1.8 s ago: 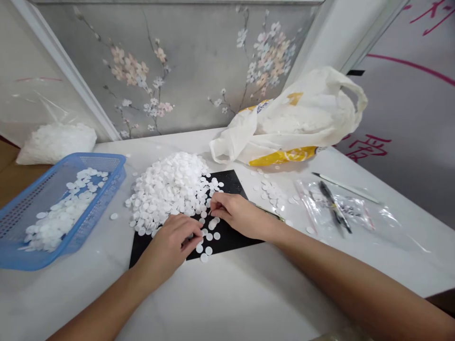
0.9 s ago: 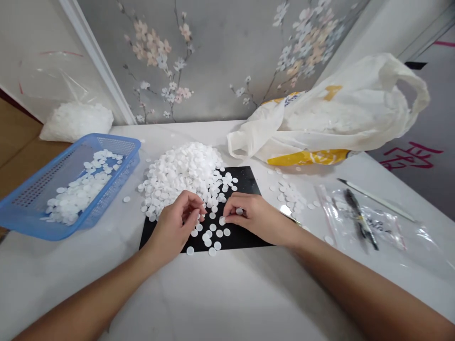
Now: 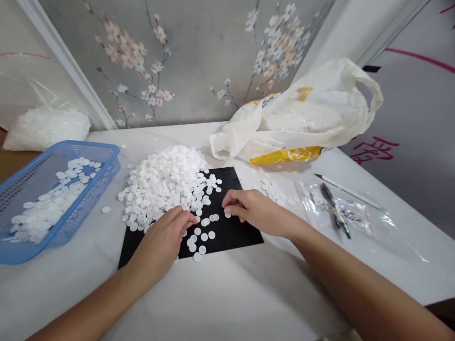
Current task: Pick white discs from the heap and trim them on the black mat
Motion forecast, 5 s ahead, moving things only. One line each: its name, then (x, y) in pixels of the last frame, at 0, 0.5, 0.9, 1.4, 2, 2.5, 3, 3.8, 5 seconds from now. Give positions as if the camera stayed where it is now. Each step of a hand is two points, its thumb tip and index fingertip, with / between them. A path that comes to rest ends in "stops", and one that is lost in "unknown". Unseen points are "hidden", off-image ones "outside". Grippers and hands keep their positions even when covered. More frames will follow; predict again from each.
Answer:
small white disc: hidden hidden hidden hidden (206, 226) (200, 228) (197, 232) (202, 228) hidden
left hand: (184, 224)/(196, 229) (190, 224)/(195, 232) (196, 232)/(194, 238) (204, 230)/(197, 243) (193, 226)/(198, 234) (198, 233)/(198, 243) (195, 234)/(193, 243) (195, 249)/(193, 258) (200, 229)/(203, 227)
right hand: (229, 210)/(226, 212) (228, 214)/(231, 217) (214, 216)/(221, 219) (195, 224)/(207, 232) (203, 217)/(216, 227) (197, 220)/(210, 232) (193, 222)/(205, 233) (196, 220)/(211, 230) (212, 214)/(219, 217)

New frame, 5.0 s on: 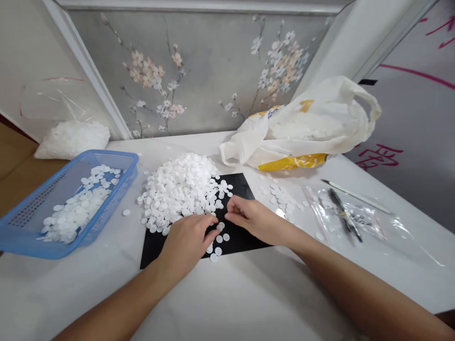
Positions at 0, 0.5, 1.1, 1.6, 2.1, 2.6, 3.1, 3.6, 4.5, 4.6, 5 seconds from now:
metal thread snips: (275, 218) (275, 218) (275, 218) (275, 218) (275, 218) hidden hidden hidden (261, 215) (264, 217) (243, 220)
small white disc: hidden hidden hidden hidden hidden hidden hidden (206, 235) (199, 223) stops
handful of white discs: hidden hidden (177, 229) (179, 232) (181, 235) (183, 238) (195, 226) hidden hidden hidden hidden
left hand: (217, 229)/(218, 228) (212, 231)/(215, 240) (184, 234)/(189, 225) (208, 245)/(206, 248) (202, 221)/(193, 226) (192, 211)/(203, 226) (203, 224)/(205, 218) (210, 231)/(209, 220) (202, 219)/(198, 226) (204, 219)/(199, 226) (200, 218)/(200, 221)
right hand: (228, 214)/(235, 217) (225, 224)/(225, 225) (228, 221)/(235, 222) (225, 228)/(228, 230) (230, 235)/(232, 238) (218, 236)/(219, 236) (219, 221)/(218, 221) (223, 198)/(234, 216) (265, 218)/(261, 214) (273, 218)/(269, 216) (225, 213)/(211, 197)

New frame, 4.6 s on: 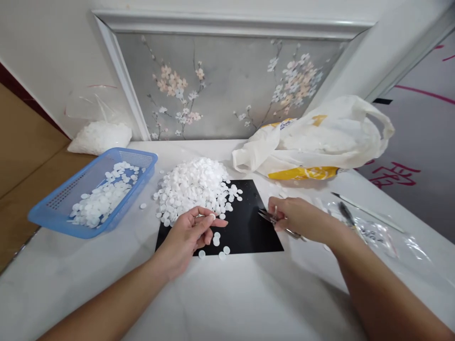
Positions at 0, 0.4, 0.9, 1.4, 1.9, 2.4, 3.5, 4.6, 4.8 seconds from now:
metal thread snips: (274, 221) (254, 220) (218, 218) (219, 220) (219, 221) (220, 221) (219, 223) stops
small white disc: (213, 216) (213, 215) (213, 217) (216, 219) (216, 220) (217, 222) (214, 220) (214, 224) (214, 226)
left hand: (218, 214)/(212, 221) (215, 213)/(214, 217) (218, 216)/(218, 221) (219, 218)/(221, 223) (219, 220)/(222, 223) (222, 221)/(222, 226) (220, 219)/(218, 226) (216, 222)/(211, 231) (216, 222)/(210, 229)
right hand: (282, 223)/(278, 220) (238, 211)/(225, 196) (229, 224)/(216, 210) (230, 224)/(216, 211) (230, 225)/(216, 213) (231, 223)/(217, 214) (228, 225)/(214, 212) (227, 228)/(213, 216) (228, 228)/(213, 217)

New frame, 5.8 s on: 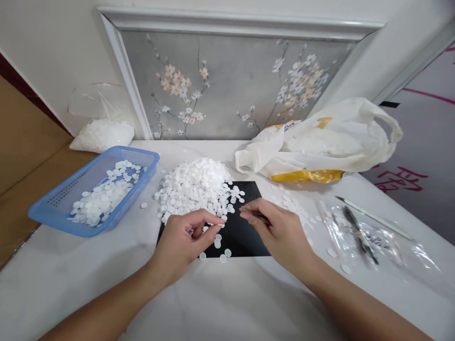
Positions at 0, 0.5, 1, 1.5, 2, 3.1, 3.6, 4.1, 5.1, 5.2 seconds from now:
handful of white discs: hidden hidden (199, 226) hidden hidden hidden (200, 230) (199, 235) (181, 224) hidden
left hand: (217, 226)/(223, 228) (210, 211)/(206, 225) (206, 205)/(207, 219) (212, 221)/(210, 220) (210, 227)/(213, 239) (210, 230)/(202, 240) (213, 220)/(207, 223) (211, 208)/(216, 225) (201, 208)/(200, 209) (203, 213)/(203, 215)
right hand: (247, 212)/(245, 216) (250, 211)/(235, 195) (263, 216)/(261, 212) (241, 222)/(247, 233) (233, 250)/(233, 254) (241, 249)/(238, 254) (226, 257)/(227, 263) (228, 230)/(228, 231) (236, 213)/(234, 220) (229, 225)/(233, 231)

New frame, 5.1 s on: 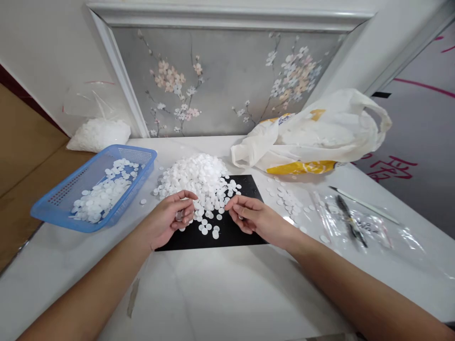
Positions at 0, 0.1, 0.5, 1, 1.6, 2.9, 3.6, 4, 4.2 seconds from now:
left hand: (197, 201)/(196, 202) (200, 206)/(200, 208) (214, 231)/(218, 235) (211, 231)/(205, 246) (209, 231)/(208, 238) (199, 230)/(204, 240) (202, 227)/(203, 235) (203, 227)/(204, 228) (203, 228)/(202, 234)
right hand: (231, 204)/(230, 212) (225, 216)/(229, 222) (240, 213)/(234, 210) (259, 246)/(228, 218) (255, 240)/(226, 214) (216, 219)/(220, 226) (216, 221)/(220, 226) (217, 237)/(213, 238) (217, 225)/(223, 227)

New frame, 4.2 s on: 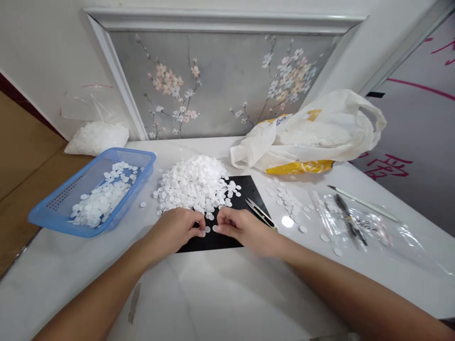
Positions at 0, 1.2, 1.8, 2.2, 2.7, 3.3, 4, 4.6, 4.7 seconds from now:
left hand: (204, 230)/(203, 236) (201, 197)/(208, 218) (189, 205)/(196, 206) (200, 240)/(202, 238) (203, 212)/(192, 221) (197, 225)/(194, 226) (196, 226)/(197, 228) (197, 224)/(196, 230) (198, 219)/(195, 227)
right hand: (218, 227)/(224, 229) (215, 222)/(220, 229) (211, 216)/(207, 219) (210, 230)/(210, 236) (214, 210)/(222, 216) (206, 230)/(202, 233) (213, 213)/(216, 216) (211, 212)/(215, 219) (210, 219)/(210, 223)

